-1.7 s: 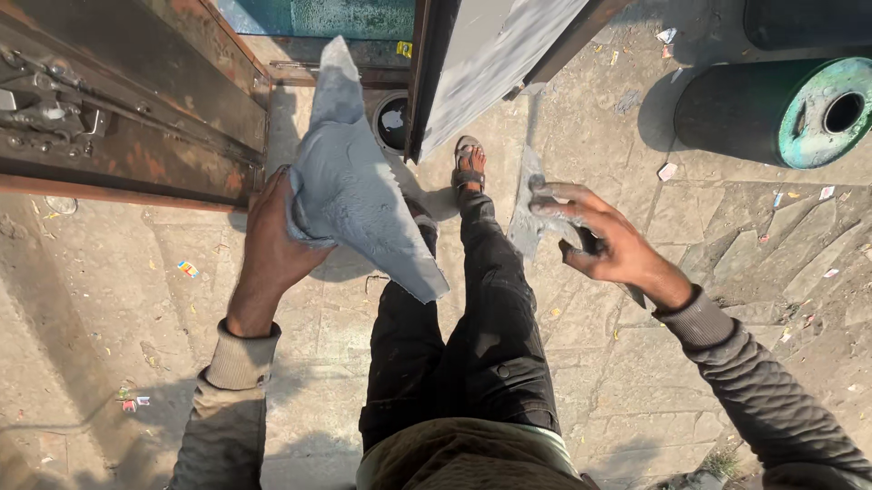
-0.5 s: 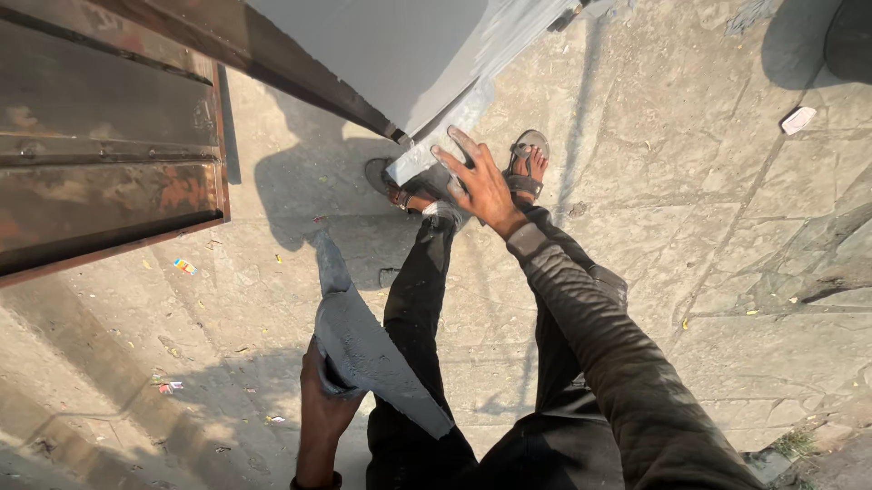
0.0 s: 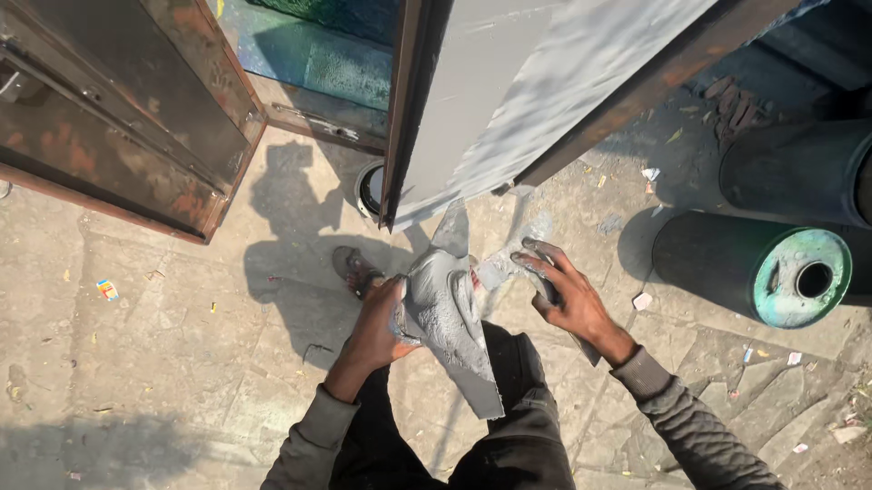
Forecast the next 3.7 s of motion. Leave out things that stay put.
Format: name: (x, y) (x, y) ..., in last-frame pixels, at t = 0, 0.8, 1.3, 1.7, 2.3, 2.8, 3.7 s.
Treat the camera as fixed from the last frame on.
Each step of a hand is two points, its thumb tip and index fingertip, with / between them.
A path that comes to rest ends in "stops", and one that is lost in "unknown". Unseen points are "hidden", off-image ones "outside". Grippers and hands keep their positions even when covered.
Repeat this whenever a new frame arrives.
wide putty blade heaped with grey filler: (447, 306) (383, 316) (342, 351) (335, 377) (358, 359) (441, 355) outside
T-shaped metal putty scraper: (525, 261) (470, 339) (454, 185) (424, 203) (417, 224) (504, 304) (553, 468)
left hand: (423, 345)/(405, 291) (354, 353)/(338, 302) (346, 385)/(306, 341) (344, 401)/(311, 362) (368, 382)/(335, 343) (420, 381)/(404, 321) outside
right hand: (537, 317)/(518, 273) (527, 367)/(470, 357) (450, 212)/(457, 182) (419, 208)/(423, 197) (420, 254)/(417, 223) (515, 354)/(498, 312) outside/(549, 430)

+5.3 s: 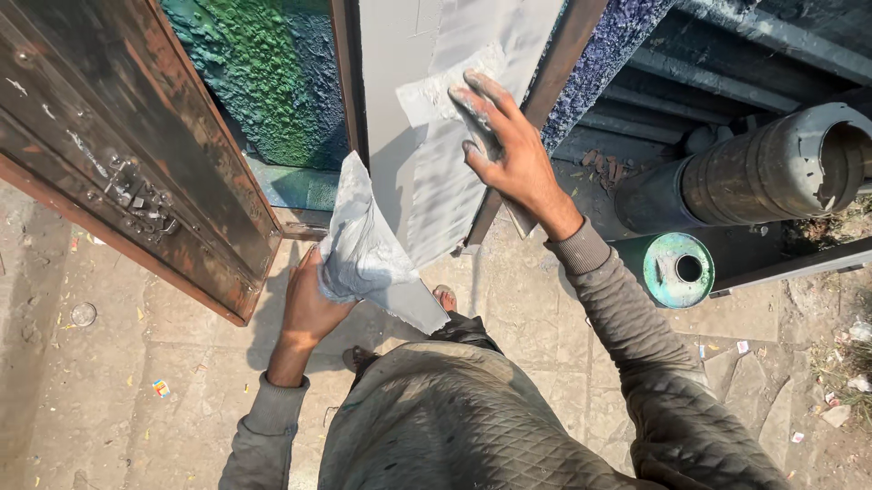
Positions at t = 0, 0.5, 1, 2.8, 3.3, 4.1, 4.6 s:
wide putty blade heaped with grey filler: (371, 256) (391, 280) (379, 280) (365, 304) (374, 326) (398, 277) (385, 285)
T-shaped metal putty scraper: (461, 98) (464, 63) (466, 34) hidden (413, 205) (446, 244) (453, 268)
left hand: (373, 294)/(347, 246) (387, 316)/(360, 275) (392, 308)/(363, 271) (372, 328)/(339, 292) (389, 336)/(354, 316) (400, 298)/(374, 265) (384, 311)/(359, 284)

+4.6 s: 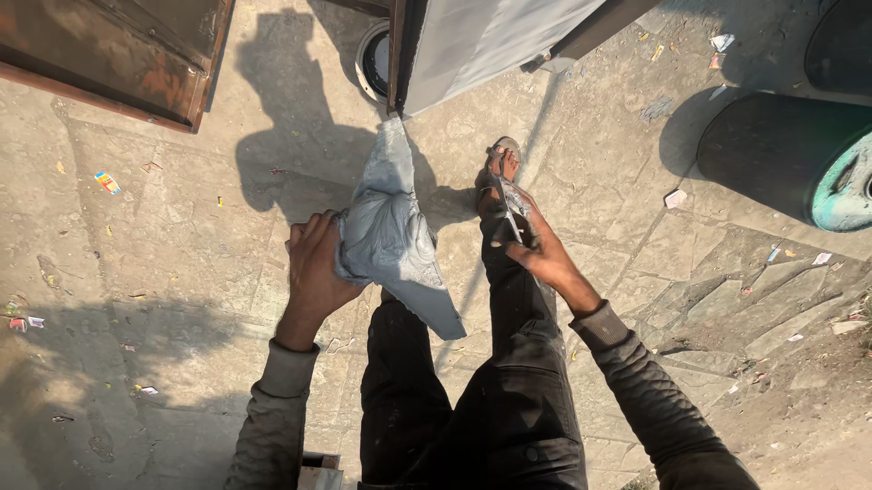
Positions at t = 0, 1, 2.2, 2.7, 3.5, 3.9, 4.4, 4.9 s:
wide putty blade heaped with grey filler: (392, 234) (381, 259) (385, 236) (440, 341) (417, 373) (413, 410) (431, 432) (439, 424)
T-shaped metal putty scraper: (508, 207) (455, 109) (443, 256) (536, 364) (818, 266) (661, 247) (618, 284) (630, 251)
left hand: (381, 274)/(350, 225) (389, 297)/(350, 259) (407, 284)/(378, 236) (397, 360)/(396, 310) (417, 423)/(379, 371) (431, 448)/(385, 403) (460, 477)/(404, 437) (462, 465)/(405, 431)
right hand: (511, 250)/(516, 197) (439, 135)/(453, 119) (477, 288)/(467, 235) (640, 414)/(550, 393) (778, 355)/(742, 282) (687, 314)/(632, 295) (650, 358)/(595, 319) (665, 310)/(627, 296)

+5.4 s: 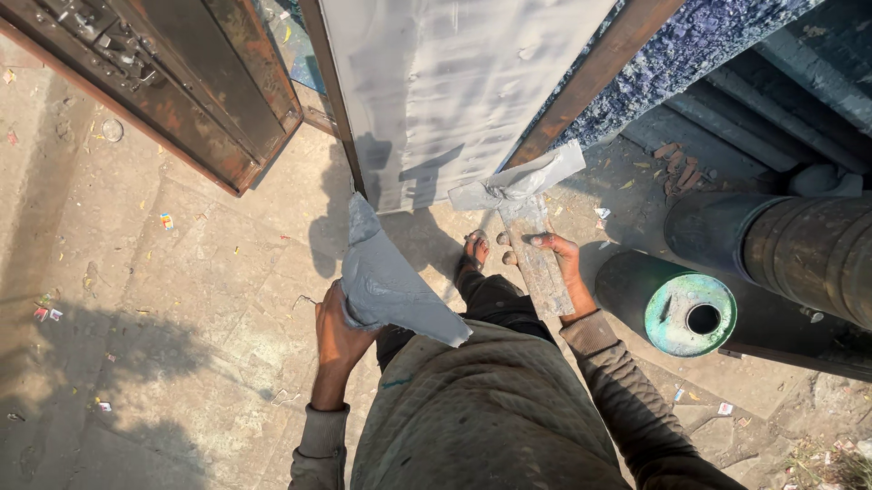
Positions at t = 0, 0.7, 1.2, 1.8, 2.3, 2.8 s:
wide putty blade heaped with grey filler: (386, 283) (388, 288) (394, 285) (404, 271) (423, 257) (414, 277)
T-shaped metal putty scraper: (520, 199) (517, 159) (576, 25) outside (513, 70) (534, 186)
left hand: (392, 319)/(357, 284) (397, 325)/(365, 292) (400, 317)/(372, 285) (407, 294)/(387, 267) (433, 267)/(410, 245) (412, 306)/(392, 267)
right hand: (536, 241)/(511, 233) (526, 210)/(511, 172) (567, 105)/(577, 39) outside (495, 87)/(497, 59) (517, 228)/(530, 194)

